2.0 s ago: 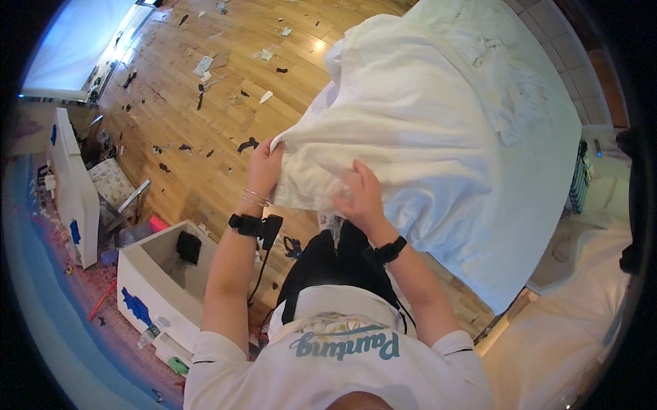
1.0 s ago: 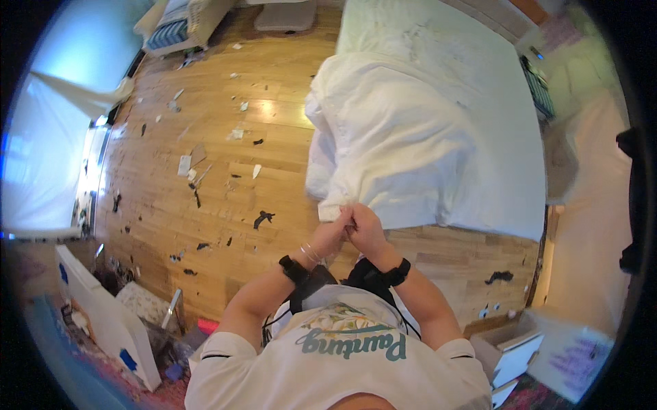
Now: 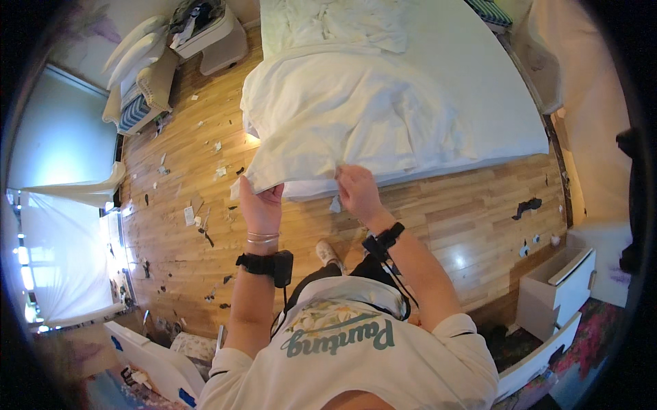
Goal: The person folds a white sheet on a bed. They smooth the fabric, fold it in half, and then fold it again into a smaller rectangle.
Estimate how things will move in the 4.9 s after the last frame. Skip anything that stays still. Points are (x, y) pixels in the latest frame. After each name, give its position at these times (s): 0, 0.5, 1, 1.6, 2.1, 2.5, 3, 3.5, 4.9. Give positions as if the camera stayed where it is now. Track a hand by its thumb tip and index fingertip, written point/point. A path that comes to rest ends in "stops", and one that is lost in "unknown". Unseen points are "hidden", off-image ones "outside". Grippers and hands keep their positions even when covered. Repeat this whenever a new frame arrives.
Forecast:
white sheet: (339, 102) (342, 98) (349, 94) (359, 87) (356, 91) (358, 94) (387, 89) (360, 103) (289, 105)
left hand: (243, 175)/(259, 162) (237, 178)/(250, 167) (258, 174)/(285, 164) (332, 165)/(345, 161) (318, 167)/(325, 159) (305, 171)/(318, 161) (316, 152)/(330, 145) (331, 192)/(327, 193) (284, 162)/(295, 161)
right hand: (345, 180)/(343, 174) (357, 168)/(360, 158) (363, 183)/(364, 172) (359, 195)/(360, 187) (395, 165)/(390, 170) (378, 173)/(374, 179) (495, 125)/(483, 122) (390, 194)/(408, 169) (304, 211)/(301, 198)

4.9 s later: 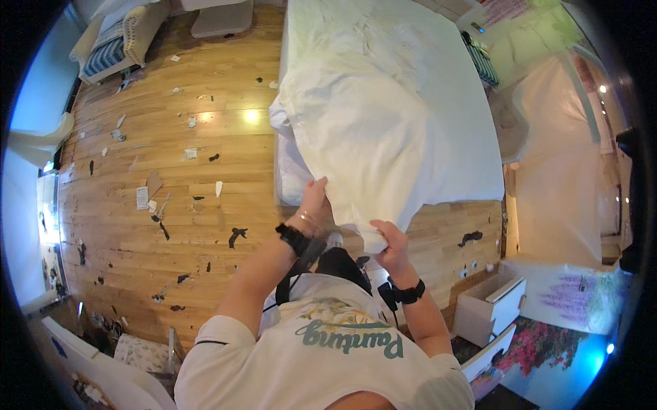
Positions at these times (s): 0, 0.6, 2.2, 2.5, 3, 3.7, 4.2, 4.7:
white sheet: (359, 123) (357, 122) (366, 62) (349, 78) (343, 53) (351, 67) (343, 67) (350, 57)
left hand: (323, 175)/(330, 175) (332, 190)/(328, 184) (326, 47)/(335, 54) (293, 84)/(298, 89) (291, 78)/(297, 86) (284, 91)/(286, 99) (294, 97)/(299, 105) (275, 83)/(278, 97)
right hand: (370, 237)/(372, 225) (386, 236)/(384, 233) (321, 172)/(327, 171) (293, 189)/(303, 186) (296, 86)/(304, 85) (295, 92)/(294, 95) (299, 93)/(296, 95) (270, 78)/(273, 78)

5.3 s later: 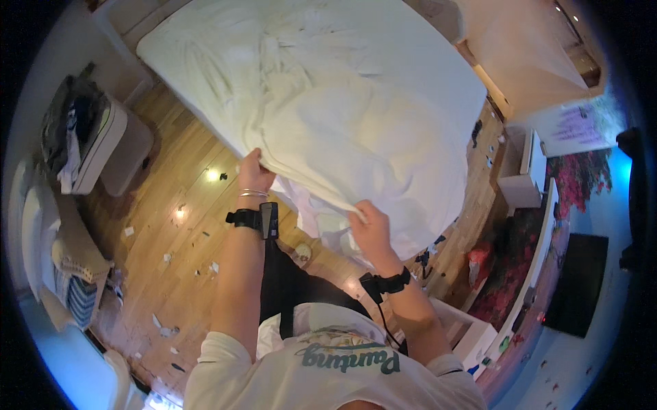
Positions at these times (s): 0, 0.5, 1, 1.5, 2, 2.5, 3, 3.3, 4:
white sheet: (339, 123) (330, 126) (318, 127) (306, 112) (317, 126) (309, 123) (316, 117) (319, 108) (332, 109)
left hand: (260, 143)/(271, 139) (265, 125)/(276, 118) (282, 132)/(281, 118) (279, 145)/(275, 139) (304, 186)/(303, 193) (260, 178)/(265, 177) (262, 141)/(273, 140) (245, 121)/(256, 122) (267, 102)/(274, 102)
right hand: (351, 213)/(354, 208) (377, 206)/(374, 195) (338, 205)/(346, 182) (333, 142)/(335, 134) (326, 162)/(330, 159) (302, 183)/(299, 175) (306, 194)/(303, 183) (322, 184)/(320, 173) (320, 181)/(325, 160)

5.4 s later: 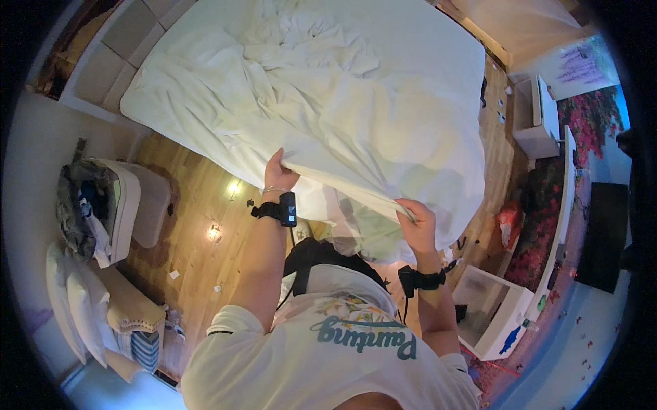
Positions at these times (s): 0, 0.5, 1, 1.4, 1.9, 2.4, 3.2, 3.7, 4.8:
white sheet: (339, 133) (323, 129) (272, 96) (249, 88) (267, 90) (254, 77) (256, 90) (239, 28) (247, 68)
left hand: (281, 149)/(293, 145) (269, 141)/(272, 145) (244, 124)/(249, 116) (171, 73)/(181, 66) (219, 141)/(225, 145) (211, 90)/(211, 89) (203, 86)/(209, 75) (196, 20)/(198, 15) (184, 59)/(184, 57)
right hand: (397, 214)/(397, 202) (352, 219)/(354, 190) (280, 176)/(276, 160) (287, 172)/(282, 154) (219, 112)/(237, 98) (243, 80)/(258, 72) (242, 109)/(247, 107) (265, 49)/(265, 37) (289, 78)/(291, 78)

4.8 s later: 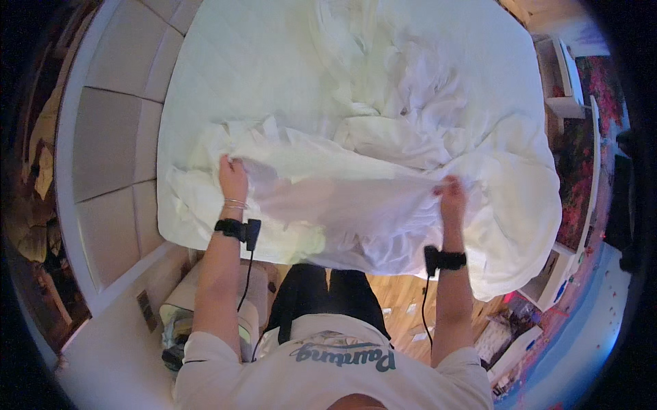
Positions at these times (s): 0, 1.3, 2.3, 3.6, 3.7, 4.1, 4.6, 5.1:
white sheet: (385, 179) (287, 172) (300, 183) (331, 397) (324, 399) (319, 398) (346, 392) (386, 386)
left hand: (238, 163)/(234, 156) (216, 207)/(204, 206) (219, 208)/(221, 208) (303, 397)/(310, 391) (300, 398)/(306, 392) (306, 392)/(305, 391) (294, 380)/(297, 373) (306, 384)/(314, 381)
right hand: (443, 187)/(440, 182) (262, 190)/(260, 181) (273, 216)/(271, 208) (304, 396)/(305, 392) (299, 398)/(298, 394) (290, 401)/(290, 398) (309, 397)/(307, 397) (318, 394)/(315, 396)

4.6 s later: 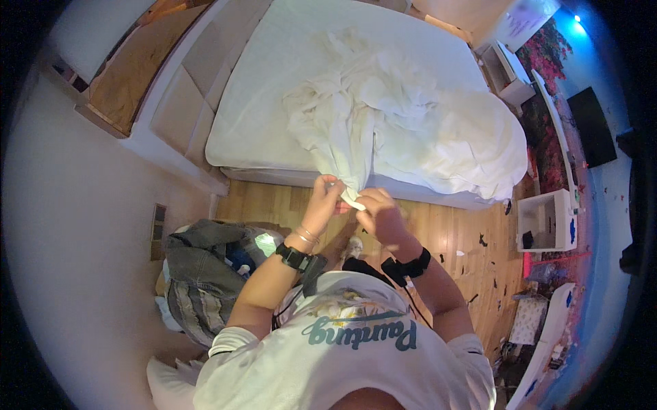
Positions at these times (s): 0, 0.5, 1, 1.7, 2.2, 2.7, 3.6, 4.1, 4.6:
white sheet: (390, 123) (419, 123) (424, 120) (424, 118) (411, 121) (393, 121) (409, 116) (410, 120) (407, 122)
left hand: (340, 184)/(341, 185) (353, 174)/(360, 179) (350, 173)/(356, 178) (354, 140)/(361, 139) (240, 124)/(243, 119) (285, 162)/(292, 160) (275, 110)/(281, 109) (261, 109)/(263, 114) (239, 111)/(242, 118)
right hand: (359, 211)/(356, 200) (368, 205)/(365, 195) (365, 200)/(364, 187) (426, 189)/(417, 180) (333, 168)/(325, 158) (314, 183)/(313, 169) (323, 159)/(324, 153) (320, 169)/(323, 161) (323, 169)/(323, 164)

